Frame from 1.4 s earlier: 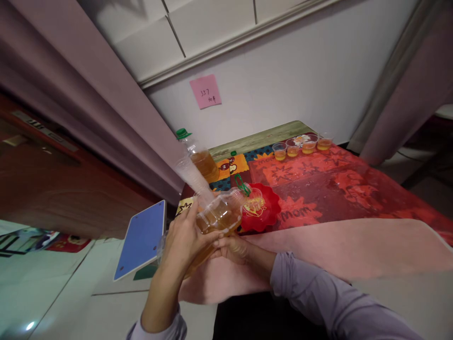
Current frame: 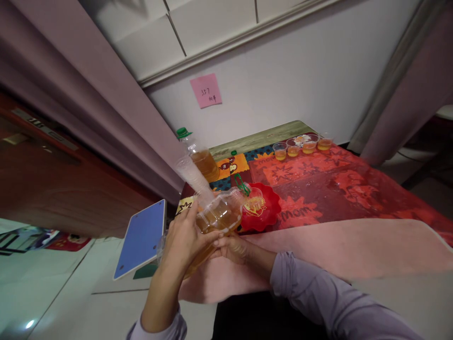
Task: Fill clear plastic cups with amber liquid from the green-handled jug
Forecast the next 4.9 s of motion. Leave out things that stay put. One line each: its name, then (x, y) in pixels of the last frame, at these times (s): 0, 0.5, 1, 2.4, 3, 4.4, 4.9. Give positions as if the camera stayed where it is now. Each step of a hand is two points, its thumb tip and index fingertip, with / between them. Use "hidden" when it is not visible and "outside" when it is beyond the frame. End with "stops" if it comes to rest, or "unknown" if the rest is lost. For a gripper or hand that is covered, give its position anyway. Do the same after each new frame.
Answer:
open green-handled jug: (212, 221) (212, 221) (212, 220) (212, 220) (191, 232) (188, 239) (189, 241)
clear plastic cup: (255, 200) (255, 200) (255, 200) (255, 200) (255, 200) (265, 152) (269, 154)
left hand: (216, 230)/(200, 199) (216, 230)/(200, 199) (216, 229)/(201, 200) (212, 236)/(191, 208) (192, 250)/(165, 234) (192, 254)/(162, 242) unknown
right hand: (212, 247)/(207, 238) (212, 247)/(208, 236) (212, 248)/(208, 236) (206, 254)/(203, 224) (209, 277)/(207, 242) (260, 154)/(265, 144) (264, 155)/(268, 147)

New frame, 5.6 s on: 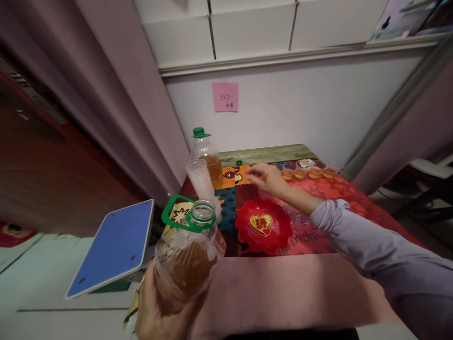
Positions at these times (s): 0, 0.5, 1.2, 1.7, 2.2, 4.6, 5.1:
open green-handled jug: (189, 255) (192, 251) (199, 248) (204, 245) (208, 244) (227, 236) (229, 238)
left hand: (196, 280)/(150, 261) (200, 277)/(157, 253) (207, 273)/(166, 250) (213, 272)/(171, 245) (218, 272)/(175, 242) (234, 257)/(204, 224) (233, 260)/(206, 225)
right hand: (247, 178)/(245, 175) (216, 212)/(214, 213) (220, 196)/(216, 197) (271, 220)/(267, 221) (271, 221)/(265, 211) (200, 276)/(199, 240) unknown

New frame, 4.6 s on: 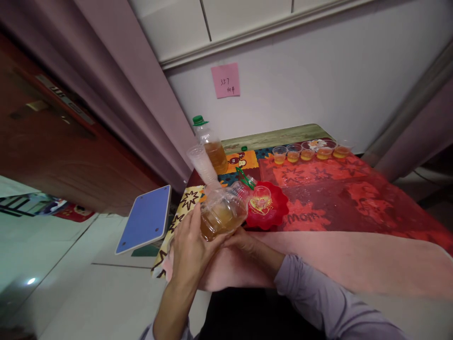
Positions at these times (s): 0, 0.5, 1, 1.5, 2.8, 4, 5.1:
left hand: (227, 228)/(200, 201) (225, 231)/(202, 202) (223, 232)/(204, 202) (220, 231)/(203, 201) (222, 229)/(208, 199) (224, 227)/(210, 197) (224, 227)/(210, 196)

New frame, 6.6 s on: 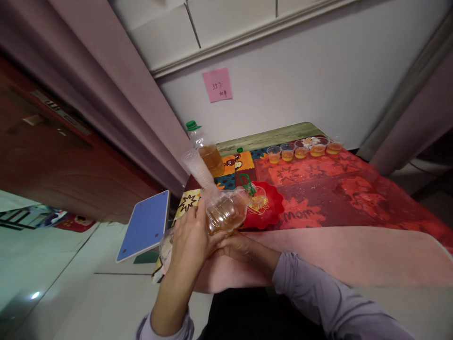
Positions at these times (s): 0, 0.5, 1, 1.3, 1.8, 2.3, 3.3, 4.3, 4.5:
open green-handled jug: (220, 214) (220, 215) (221, 215) (220, 215) (220, 214) (221, 214) (222, 214) (185, 232) (187, 231)
left hand: (220, 230)/(205, 200) (220, 230)/(205, 200) (219, 230)/(205, 201) (220, 230)/(206, 201) (219, 231)/(206, 202) (219, 231)/(205, 202) (221, 230)/(203, 199) (196, 250)/(165, 232) (196, 251)/(164, 233)
right hand: (212, 256)/(208, 242) (212, 255)/(209, 242) (212, 255)/(208, 242) (212, 255)/(208, 242) (212, 255)/(209, 242) (212, 254)/(208, 239) (210, 253)/(208, 221) (252, 211)/(253, 200) (254, 204)/(257, 182)

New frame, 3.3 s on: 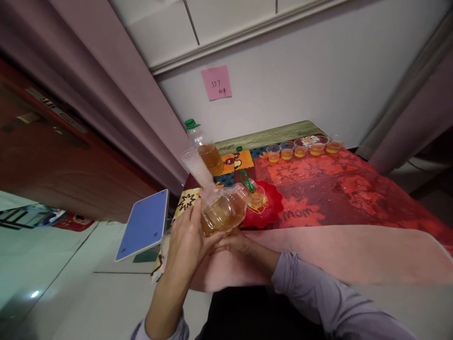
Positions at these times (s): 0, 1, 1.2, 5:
open green-handled jug: (221, 212) (184, 231) (186, 229) (189, 228)
clear plastic cup: (258, 197) (258, 197) (259, 197) (244, 154)
left hand: (220, 229)/(202, 198) (195, 249)/(164, 231) stops
right hand: (209, 251)/(207, 220) (252, 210)/(252, 199) (253, 202)/(257, 181) (237, 180)/(234, 180)

